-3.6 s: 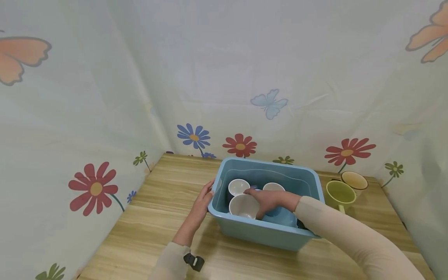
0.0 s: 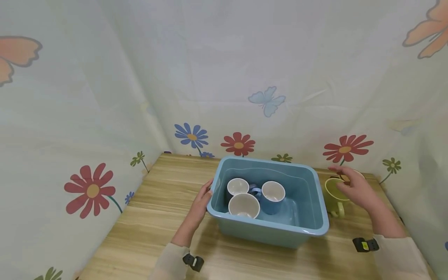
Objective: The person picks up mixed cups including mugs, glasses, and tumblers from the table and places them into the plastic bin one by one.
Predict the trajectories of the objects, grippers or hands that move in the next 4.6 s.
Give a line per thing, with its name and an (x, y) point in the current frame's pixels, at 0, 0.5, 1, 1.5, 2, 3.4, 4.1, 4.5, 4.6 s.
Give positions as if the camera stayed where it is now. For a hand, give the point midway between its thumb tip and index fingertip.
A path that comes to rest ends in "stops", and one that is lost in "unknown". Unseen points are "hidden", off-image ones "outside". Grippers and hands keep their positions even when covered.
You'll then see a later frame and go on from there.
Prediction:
right hand: (324, 175) (330, 184) (336, 190) (333, 192) (333, 191) (328, 191) (328, 189) (330, 186) (331, 185)

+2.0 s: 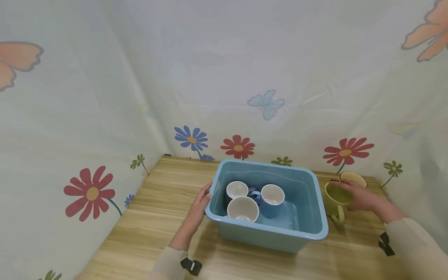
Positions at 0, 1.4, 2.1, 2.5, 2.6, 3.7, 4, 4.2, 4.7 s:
green mug: (337, 200) (332, 202) (332, 196) (334, 195) (334, 194) (345, 191) (348, 191) (350, 189) (349, 185)
right hand: (333, 195) (328, 194) (328, 192) (330, 189) (331, 188) (343, 182) (346, 179) (348, 177) (348, 172)

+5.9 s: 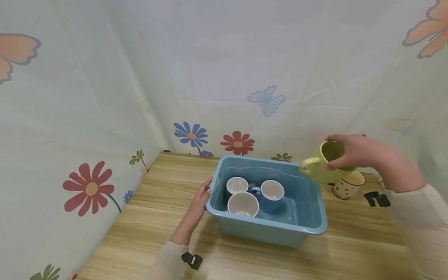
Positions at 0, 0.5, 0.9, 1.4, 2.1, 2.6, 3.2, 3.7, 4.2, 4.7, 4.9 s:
green mug: (328, 163) (311, 166) (304, 175) (297, 188) (295, 196) (292, 199) (289, 209) (288, 212) (286, 213) stops
right hand: (321, 153) (302, 158) (295, 167) (288, 177) (281, 185) (280, 191) (275, 197) (275, 201) (274, 205) (268, 208) (269, 208)

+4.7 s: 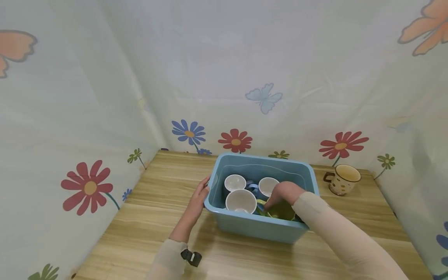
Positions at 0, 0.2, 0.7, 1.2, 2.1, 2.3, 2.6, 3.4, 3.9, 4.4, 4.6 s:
right hand: (266, 205) (266, 205) (276, 197) (276, 199) (272, 202) (273, 204) (267, 203) (267, 206) (266, 206) (283, 207) (279, 207)

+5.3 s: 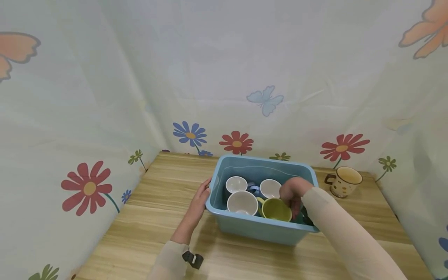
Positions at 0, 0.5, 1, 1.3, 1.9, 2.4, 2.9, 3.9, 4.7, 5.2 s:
right hand: (280, 207) (279, 207) (276, 208) (277, 201) (275, 185) (277, 170) (291, 160) (325, 156) (349, 159) (358, 168)

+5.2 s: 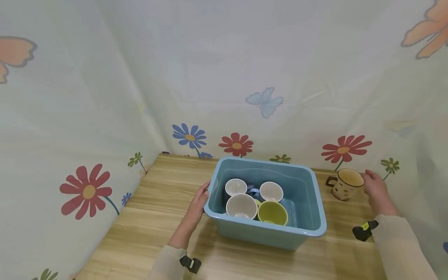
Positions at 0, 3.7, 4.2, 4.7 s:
right hand: (360, 170) (349, 182) (348, 177) (348, 174)

